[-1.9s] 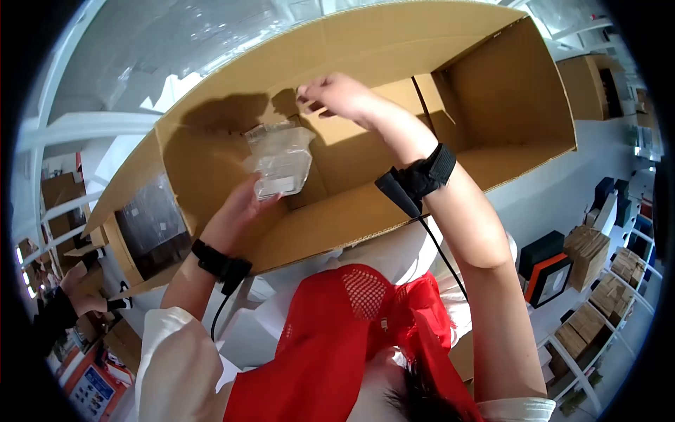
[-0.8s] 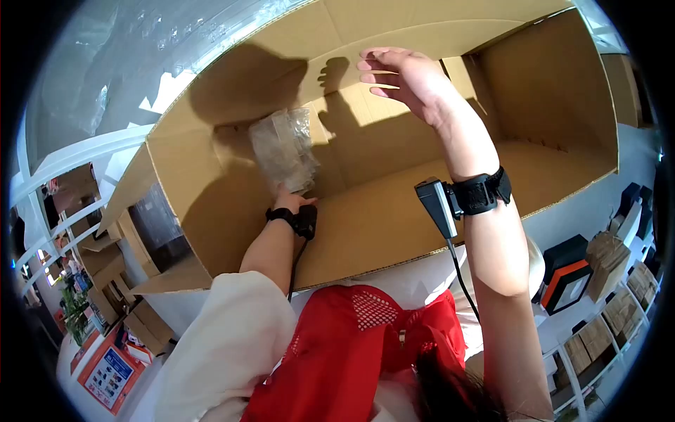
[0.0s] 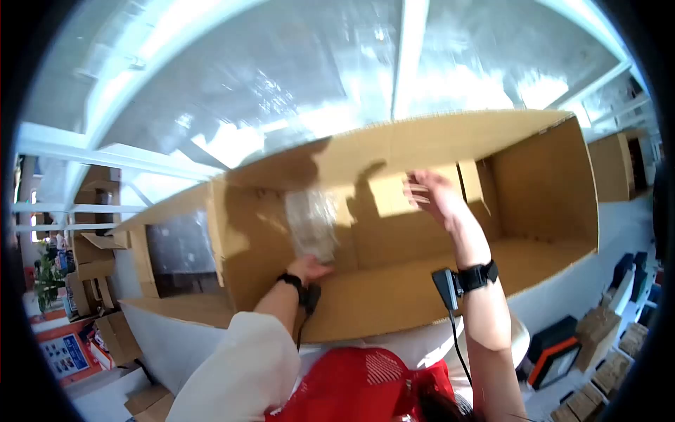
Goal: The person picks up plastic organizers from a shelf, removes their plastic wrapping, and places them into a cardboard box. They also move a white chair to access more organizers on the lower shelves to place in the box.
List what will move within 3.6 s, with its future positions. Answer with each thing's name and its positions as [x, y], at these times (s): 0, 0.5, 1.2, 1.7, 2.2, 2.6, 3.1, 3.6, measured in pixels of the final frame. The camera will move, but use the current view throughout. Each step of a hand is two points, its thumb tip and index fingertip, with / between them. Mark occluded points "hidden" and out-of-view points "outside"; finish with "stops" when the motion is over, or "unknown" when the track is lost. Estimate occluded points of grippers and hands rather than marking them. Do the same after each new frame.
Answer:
clear plastic organizer tray: hidden hidden [117, 346] [299, 268] [304, 224] [302, 221] [286, 241] [286, 241]

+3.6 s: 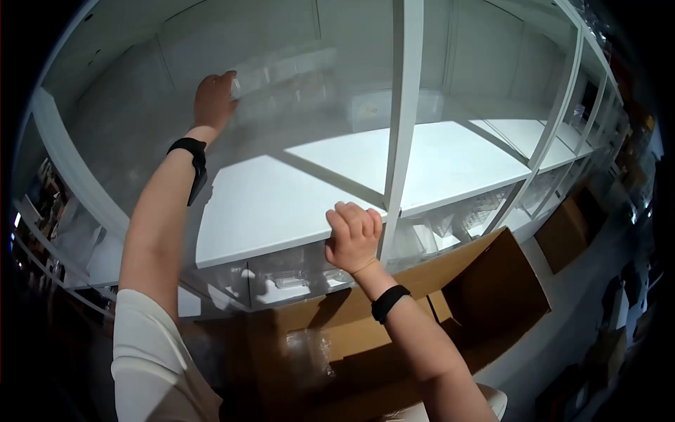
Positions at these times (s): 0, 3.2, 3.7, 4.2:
clear plastic organizer tray: [280, 76] hidden hidden [302, 358]

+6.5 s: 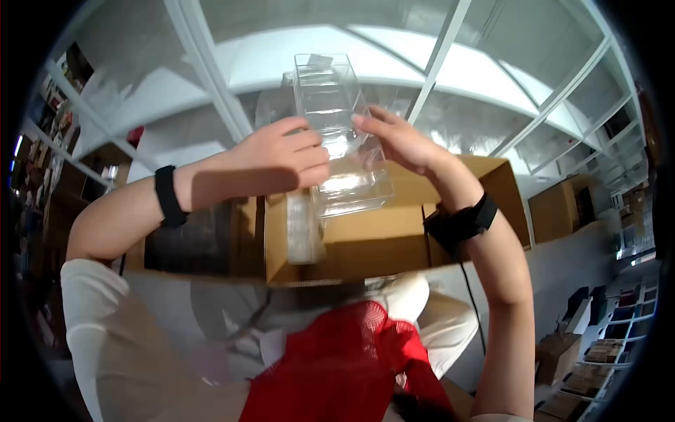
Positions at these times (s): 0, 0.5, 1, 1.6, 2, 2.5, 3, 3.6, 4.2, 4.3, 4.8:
clear plastic organizer tray: [337, 137] [344, 221] [305, 232] stops
left hand: [306, 169]/[316, 166] [296, 167]/[293, 161] [305, 214]/[298, 216] [309, 208]/[297, 204] [301, 195]/[297, 187] [457, 108]/[468, 102] [478, 77]/[473, 61] [480, 75]/[475, 64] [498, 142]/[492, 140] [419, 232]/[415, 223] [201, 355]/[200, 342]
right hand: [362, 115]/[357, 111] [344, 210]/[351, 211] [300, 232]/[308, 216] [321, 213]/[323, 203] [414, 164]/[409, 156] [484, 105]/[486, 89] [498, 100]/[493, 86] [501, 99]/[489, 86] [600, 84]/[579, 76] unknown

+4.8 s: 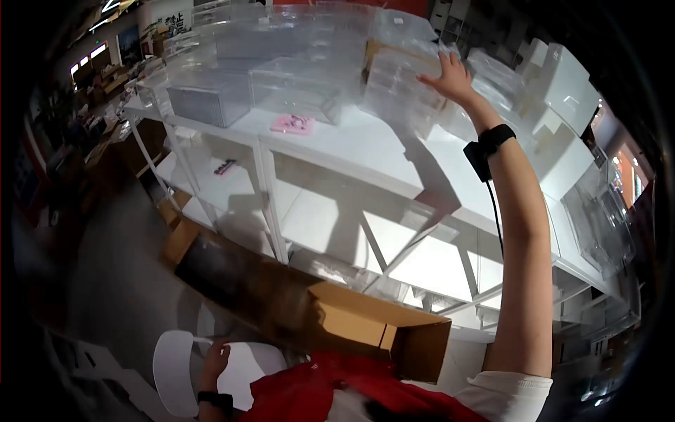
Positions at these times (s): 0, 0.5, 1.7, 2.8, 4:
clear multi-drawer organizer: [404, 90] [406, 95] [432, 298] [307, 329] [306, 332]
left hand: [228, 346]/[228, 342] [220, 324]/[222, 320] [286, 307]/[293, 304] [292, 330]/[286, 328] [280, 318]/[280, 319]
right hand: [423, 82]/[442, 56] [431, 102]/[444, 77] [485, 300]/[477, 267] [321, 340]/[316, 319] [322, 345]/[317, 330]

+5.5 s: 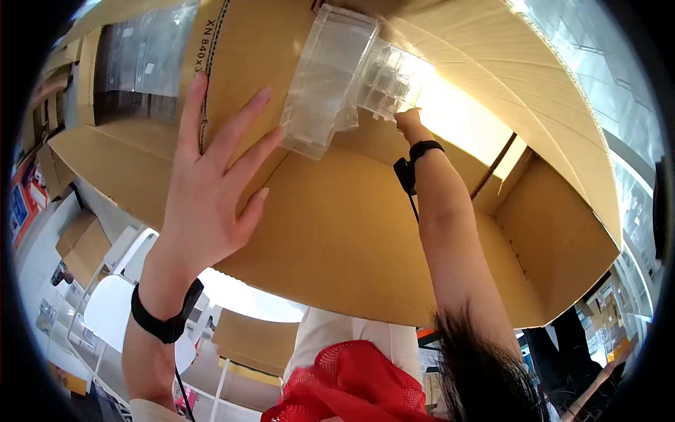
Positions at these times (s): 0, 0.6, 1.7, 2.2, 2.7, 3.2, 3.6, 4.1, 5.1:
clear rectangular plastic box: hidden hidden hidden hidden hidden hidden hidden outside [446, 179]
left hand: [246, 186]/[270, 137] [263, 343]/[274, 295] outside unknown
right hand: [391, 117]/[401, 109] [518, 274]/[525, 221] unknown

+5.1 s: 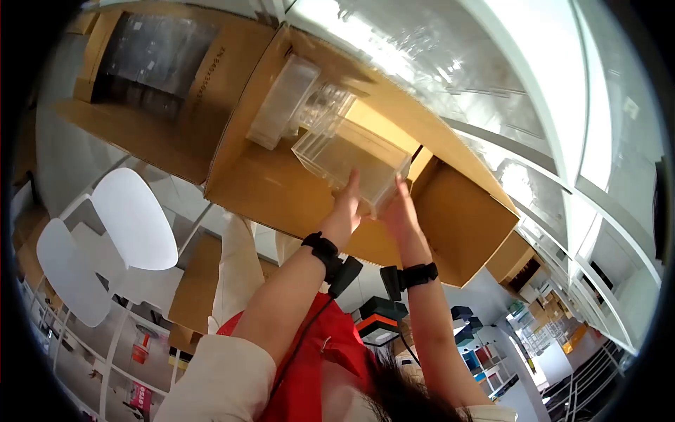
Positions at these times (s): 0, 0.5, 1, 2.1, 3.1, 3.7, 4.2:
clear rectangular plastic box: [351, 160] [334, 164] [313, 151] [310, 147] hidden [300, 155] [300, 155]
left hand: [356, 169]/[352, 185] [323, 170]/[319, 158] [218, 159]/[240, 145] [226, 165]/[246, 149] unknown
right hand: [397, 178]/[388, 180] [359, 163]/[366, 167] [338, 164]/[350, 152] [325, 139]/[333, 127] [462, 304]/[450, 268] unknown

